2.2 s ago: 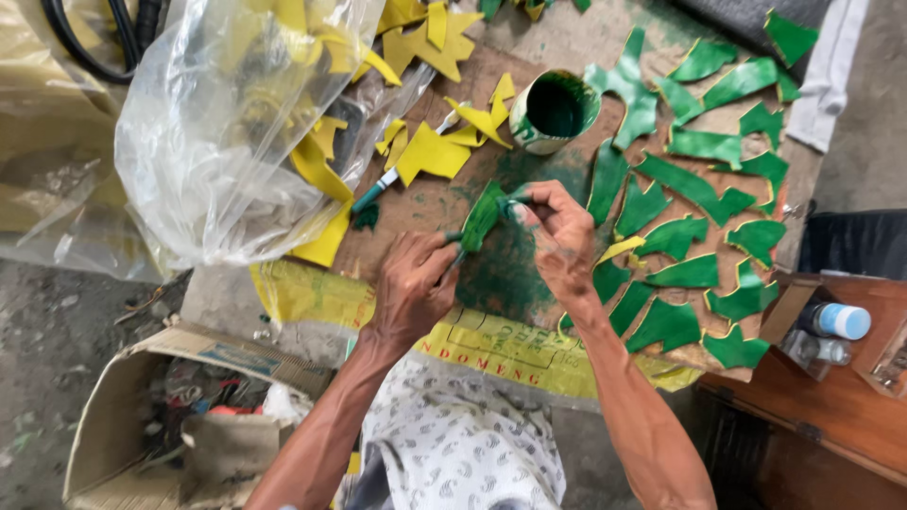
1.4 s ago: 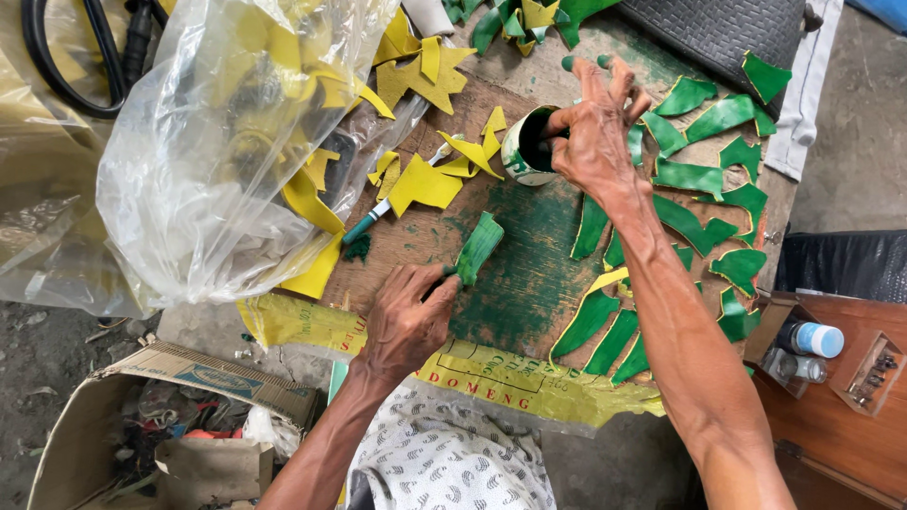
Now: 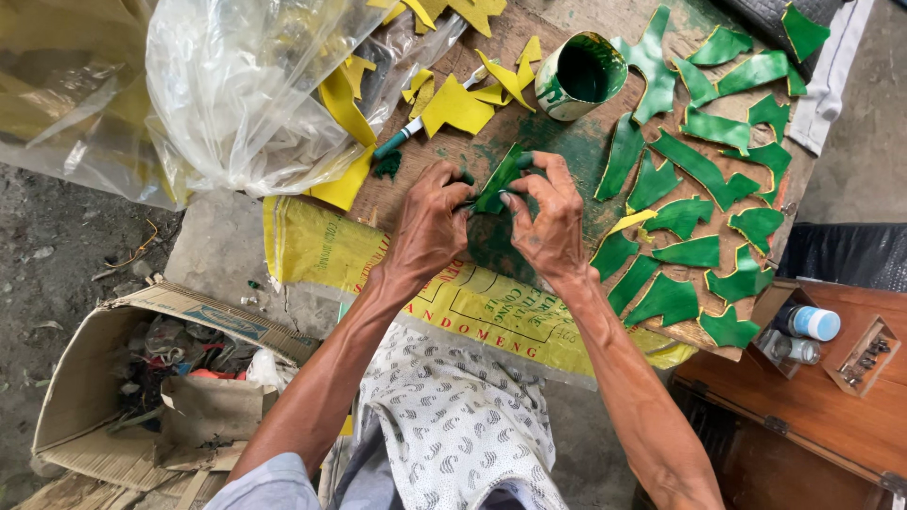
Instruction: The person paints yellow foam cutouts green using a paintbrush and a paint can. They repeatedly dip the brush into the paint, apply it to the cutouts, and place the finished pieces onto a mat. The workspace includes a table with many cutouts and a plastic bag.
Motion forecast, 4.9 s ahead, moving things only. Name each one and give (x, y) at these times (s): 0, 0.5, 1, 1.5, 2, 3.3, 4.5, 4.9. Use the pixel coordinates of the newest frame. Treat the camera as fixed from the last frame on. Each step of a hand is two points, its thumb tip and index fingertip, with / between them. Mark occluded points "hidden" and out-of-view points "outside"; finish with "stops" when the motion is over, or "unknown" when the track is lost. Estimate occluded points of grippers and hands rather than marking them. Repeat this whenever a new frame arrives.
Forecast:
small paint-soaked dabbing sponge: (506, 195) (500, 194) (496, 191) (506, 169) (504, 164) (546, 175) (496, 202) (484, 212)
left hand: (465, 212)/(473, 193) (463, 212)/(470, 179) (458, 205)/(469, 173) (474, 218)/(478, 160) (479, 216)/(489, 167) (465, 224)/(469, 197) (463, 223)/(468, 195) (456, 225)/(468, 204)
right hand: (507, 198)/(515, 187) (500, 197)/(508, 186) (496, 196)/(506, 186) (502, 170)/(516, 168) (502, 168)/(516, 163) (541, 179)/(560, 180) (496, 208)/(508, 202) (492, 218)/(498, 205)

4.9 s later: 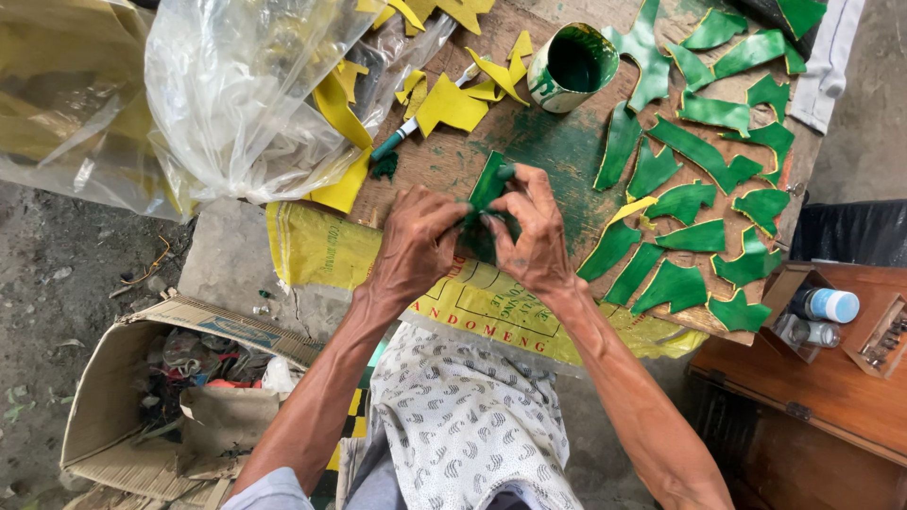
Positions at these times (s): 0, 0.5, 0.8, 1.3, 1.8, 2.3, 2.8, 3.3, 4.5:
small paint-soaked dabbing sponge: (483, 214) (479, 221) (482, 210) (479, 216) (488, 218) (478, 223) (477, 199) (475, 197) (483, 200)
left hand: (456, 229)/(466, 207) (450, 229)/(450, 169) (451, 230)/(450, 167) (451, 232)/(441, 159) (452, 232)/(450, 163) (446, 229)/(446, 164) (449, 218)/(447, 162) (454, 219)/(432, 154) (453, 213)/(459, 159)
right hand: (491, 219)/(497, 207) (486, 225)/(491, 214) (485, 213)/(490, 204) (483, 220)/(488, 208) (501, 219)/(495, 208) (480, 227)/(487, 215) (483, 202)/(488, 193) stops

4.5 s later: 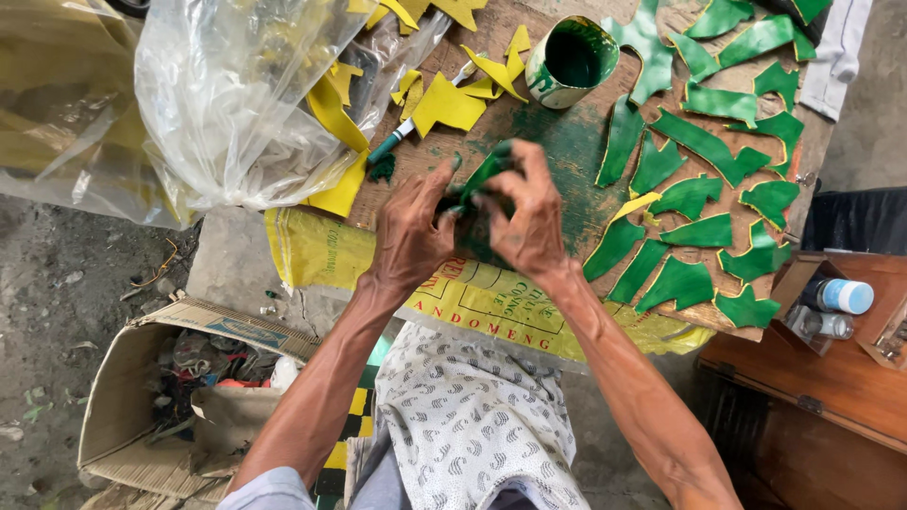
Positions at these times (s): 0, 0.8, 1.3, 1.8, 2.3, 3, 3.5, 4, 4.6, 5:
narrow green foam cutout: (485, 174) (479, 181) (477, 198) (476, 190) (472, 198) (479, 187) (478, 187) (480, 189) outside (726, 34)
small paint-soaked dabbing sponge: (479, 195) (486, 169) (500, 164) (499, 167) (484, 163) (511, 175) (525, 164) (577, 178) (700, 208) (715, 215)
left hand: (449, 210)/(452, 155) (448, 213)/(434, 148) (448, 231)/(442, 182) (451, 231)/(442, 184) (452, 232)/(442, 188) (451, 231)/(441, 186) (450, 231)/(440, 186) (448, 234)/(443, 189) (714, 23)/outside (692, 39)/(734, 16)
right hand: (478, 194)/(487, 190) (487, 175)/(498, 169) (492, 158)/(512, 165) (489, 162)/(513, 171) (472, 160)/(497, 165) (513, 180)/(527, 184) (526, 168)/(539, 175) (571, 181)/(590, 179) (695, 215)/(714, 211) (711, 221)/(731, 217)

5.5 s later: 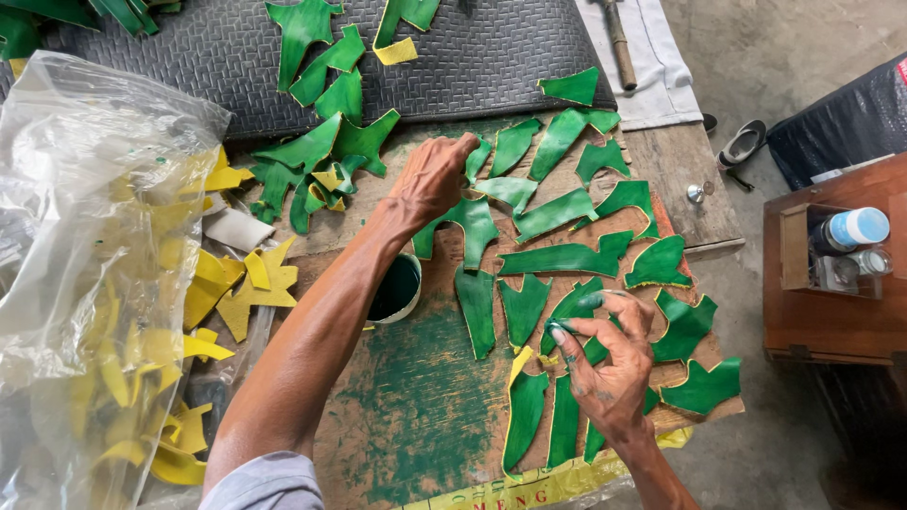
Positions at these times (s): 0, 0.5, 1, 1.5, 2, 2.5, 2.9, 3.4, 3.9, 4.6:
narrow green foam cutout: (478, 157) (460, 152) stops
three-pronged green foam cutout: hidden hidden hidden hidden (336, 138) (276, 198) (375, 439) (392, 427) (384, 420) (387, 421)
small paint-soaked dabbing sponge: (553, 327) (560, 325) (560, 309) (562, 317) (556, 322) (553, 345) (469, 431) (405, 416) (390, 455) (393, 464)
zigzag green cutout with yellow tab: (401, 23) (401, 23) (408, 22) (273, 30) (249, 46) (249, 46) hidden hidden hidden hidden
left hand: (459, 175)/(470, 146) (426, 103)/(423, 105) (389, 43)/(377, 28) (267, 20)/(228, 25) (340, 173)/(342, 156) (256, 218)/(259, 200) (367, 473)/(359, 453) (386, 477)/(384, 466) (374, 469)/(375, 453) (373, 468)/(364, 455)
right hand: (557, 333)/(566, 324) (565, 331)/(575, 318) (561, 316)/(574, 301) (565, 323)/(577, 309) (559, 331)/(568, 316) (561, 352)/(567, 337) (483, 435)/(482, 424) (409, 416)/(409, 405) (398, 457)/(398, 446) (400, 467)/(396, 460)

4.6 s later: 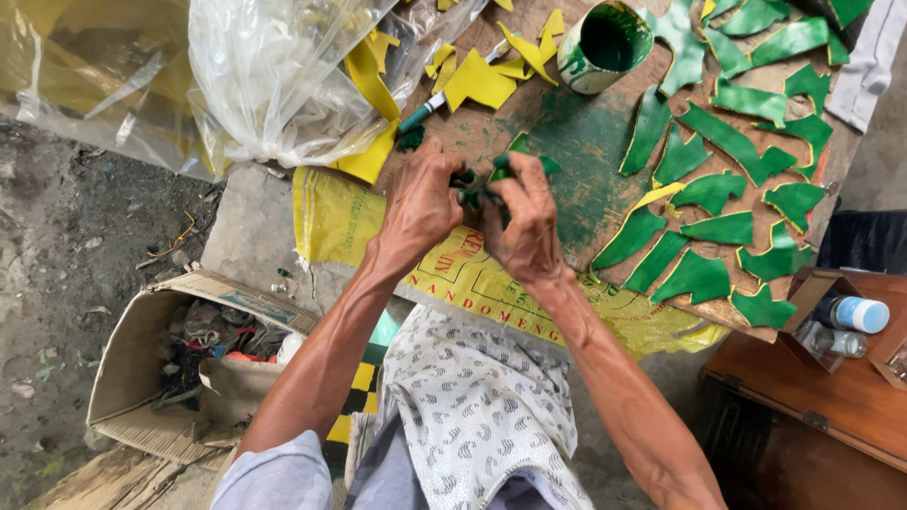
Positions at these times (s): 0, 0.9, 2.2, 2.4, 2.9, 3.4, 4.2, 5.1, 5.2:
three-pronged green foam cutout: (507, 159) (503, 166) (508, 161) (509, 160) (506, 176) (509, 166) (508, 163) (503, 176) (500, 177)
small paint-soaked dabbing sponge: (486, 194) (488, 189) (500, 186) (502, 182) (533, 168) (494, 189) (487, 185) (526, 162) (517, 169)
left hand: (453, 191)/(458, 173) (453, 191)/(453, 146) (475, 218)/(462, 161) (475, 221)/(467, 166) (480, 221)/(479, 176) (481, 221)/(474, 183) stops
right hand: (486, 202)/(494, 191) (481, 195)/(495, 190) (494, 188)/(504, 183) (500, 182)/(510, 181) (525, 173)/(531, 169) (501, 185)/(514, 185) (499, 177)/(512, 175) (517, 169)/(532, 168) (517, 173)/(531, 172)

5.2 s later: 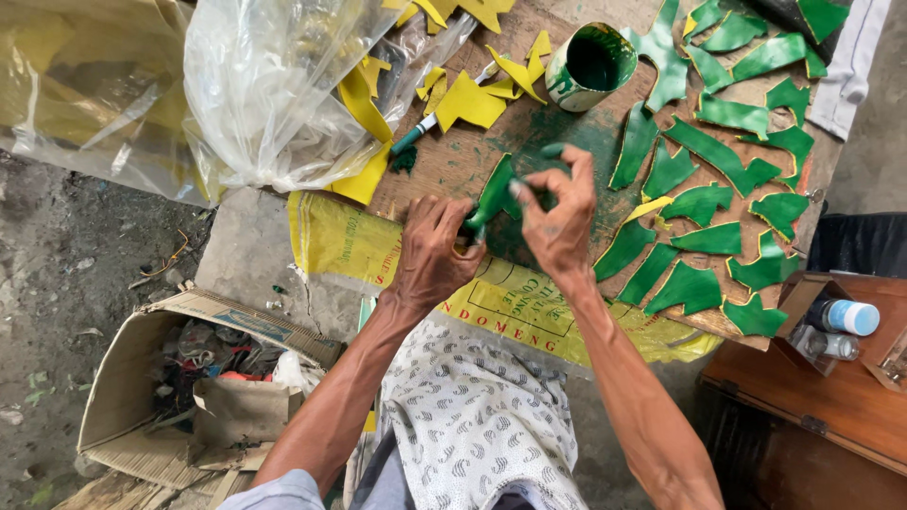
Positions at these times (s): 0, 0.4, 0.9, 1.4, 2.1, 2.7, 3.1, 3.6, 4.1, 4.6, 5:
small paint-soaked dabbing sponge: (514, 183) (521, 194) (517, 208) (540, 178) (499, 212) (548, 170) (521, 215) (518, 207) (541, 170) (502, 201) (563, 177)
right hand: (514, 187)/(528, 185) (522, 198)/(531, 193) (523, 206)/(533, 202) (537, 185)/(551, 185) (511, 209)/(521, 206) (546, 174)/(562, 174) (522, 218)/(536, 214) (519, 209)/(529, 202) (542, 169)/(554, 167) (502, 201)/(514, 195) (554, 182)/(569, 183)

